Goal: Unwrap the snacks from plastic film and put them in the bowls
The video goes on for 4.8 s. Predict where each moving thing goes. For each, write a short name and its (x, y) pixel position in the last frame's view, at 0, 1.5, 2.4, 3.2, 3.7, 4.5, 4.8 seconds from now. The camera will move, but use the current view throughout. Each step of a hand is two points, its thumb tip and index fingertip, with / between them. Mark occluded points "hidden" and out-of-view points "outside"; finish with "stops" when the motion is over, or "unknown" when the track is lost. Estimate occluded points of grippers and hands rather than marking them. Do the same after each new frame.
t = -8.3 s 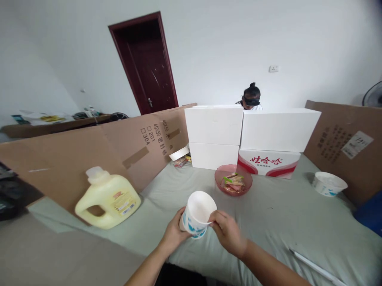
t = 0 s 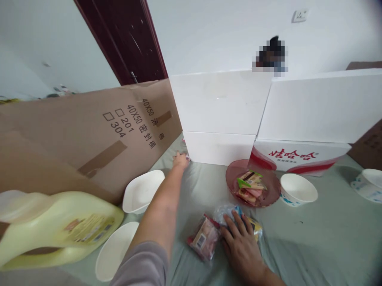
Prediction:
dark red snack packet: (184, 158) (280, 271) (276, 267) (280, 269) (274, 267) (281, 275) (280, 268)
yellow wrapped snack packet: (255, 228) (267, 269) outside stops
blue wrapped snack packet: (228, 214) (229, 234) stops
left hand: (189, 159)/(186, 157) (243, 235)/(243, 218) (254, 260)/(259, 256) outside/(294, 284) outside outside/(267, 263) (271, 284)/(272, 272)
right hand: (225, 237)/(221, 230) outside outside outside outside/(284, 274) outside outside/(305, 284)

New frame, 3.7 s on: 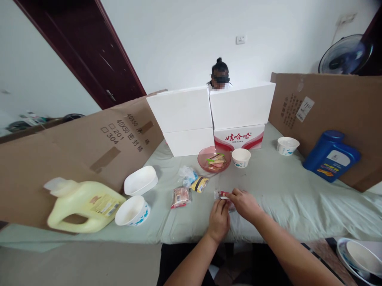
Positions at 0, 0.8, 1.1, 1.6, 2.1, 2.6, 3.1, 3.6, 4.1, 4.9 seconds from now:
dark red snack packet: (224, 197) (227, 199) (229, 199) (230, 200) (230, 201) (229, 198) (220, 184) (212, 151) stops
clear plastic film: (224, 198) (228, 200) (231, 200) (232, 205) (239, 202) (238, 205) (227, 207) (228, 206) (233, 216) (228, 215)
white pen-shaped cutter: (234, 201) (277, 209) stops
left hand: (227, 211)/(232, 201) (225, 205)/(219, 194) (222, 204)/(222, 199) (232, 229)/(237, 227) (221, 212)/(224, 208) (231, 211)/(230, 191) (219, 183)/(219, 182) (220, 178)/(219, 173) (206, 255)/(216, 232) (203, 207)/(206, 209)
right hand: (234, 199)/(227, 197) (238, 208)/(232, 198) (244, 204)/(239, 200) (250, 207)/(241, 202) (246, 215)/(246, 210) (245, 207)/(238, 191) (241, 207)/(236, 198) (241, 207)/(236, 199) (259, 250)/(248, 222) (261, 221)/(253, 219)

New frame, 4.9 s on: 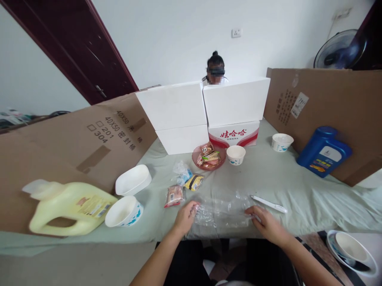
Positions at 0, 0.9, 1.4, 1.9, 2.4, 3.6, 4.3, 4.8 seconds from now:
clear plastic film: (222, 213) (225, 207) (225, 208) (223, 205) (227, 208) (225, 208) (226, 198) (228, 198)
yellow wrapped snack packet: (193, 182) (193, 182) (193, 182) (190, 175) stops
left hand: (197, 206)/(200, 207) (197, 202)/(196, 200) (201, 199)/(205, 199) (200, 190)/(200, 185) (222, 217)/(226, 198) (199, 219)/(202, 216) (201, 198)/(204, 199) (220, 202)/(222, 190)
right hand: (254, 218)/(247, 216) (250, 200)/(249, 200) (248, 200)/(245, 200) (246, 198)/(246, 200) (246, 195)/(246, 196) (252, 216)/(247, 217) (250, 195)/(249, 198) (235, 200)/(232, 192)

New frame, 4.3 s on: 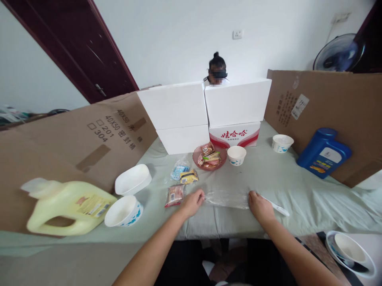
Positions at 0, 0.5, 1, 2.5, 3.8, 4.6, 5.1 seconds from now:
clear plastic film: (227, 199) (229, 198) (223, 200) (239, 197) (238, 200) (238, 194) (242, 196)
left hand: (202, 198)/(204, 199) (221, 202)/(223, 190) (204, 199)/(197, 193) (248, 214)/(253, 201) (232, 196)/(231, 193) (234, 191)/(231, 191) (244, 209)/(250, 206)
right hand: (251, 196)/(250, 199) (237, 201)/(233, 192) (241, 208)/(242, 194) (255, 203)/(255, 197) (247, 203)/(243, 202) (240, 206)/(234, 201) (250, 203)/(242, 196)

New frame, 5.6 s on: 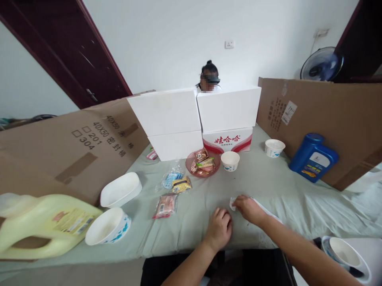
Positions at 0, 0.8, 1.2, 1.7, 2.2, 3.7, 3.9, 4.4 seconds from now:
yellow wrapped snack packet: (181, 185) (181, 185) (186, 184) (215, 203) (227, 215) (225, 211) (222, 210) (225, 211)
white pen-shaped cutter: (268, 212) (268, 212) (268, 212) (260, 204) (254, 210) (244, 206) (229, 212) (258, 214)
left hand: (229, 222)/(233, 223) (230, 226)/(232, 222) (189, 190)/(185, 179) (213, 210)/(215, 197) (225, 212)/(230, 213) (231, 228)/(235, 216) (228, 230)/(233, 216) (227, 226)/(231, 220)
right hand: (239, 202)/(233, 205) (222, 163)/(223, 160) (238, 175)/(237, 177) (258, 214)/(252, 207) (254, 214)/(247, 202) (240, 208)/(239, 206) (233, 212)/(230, 212) (259, 214)/(256, 214)

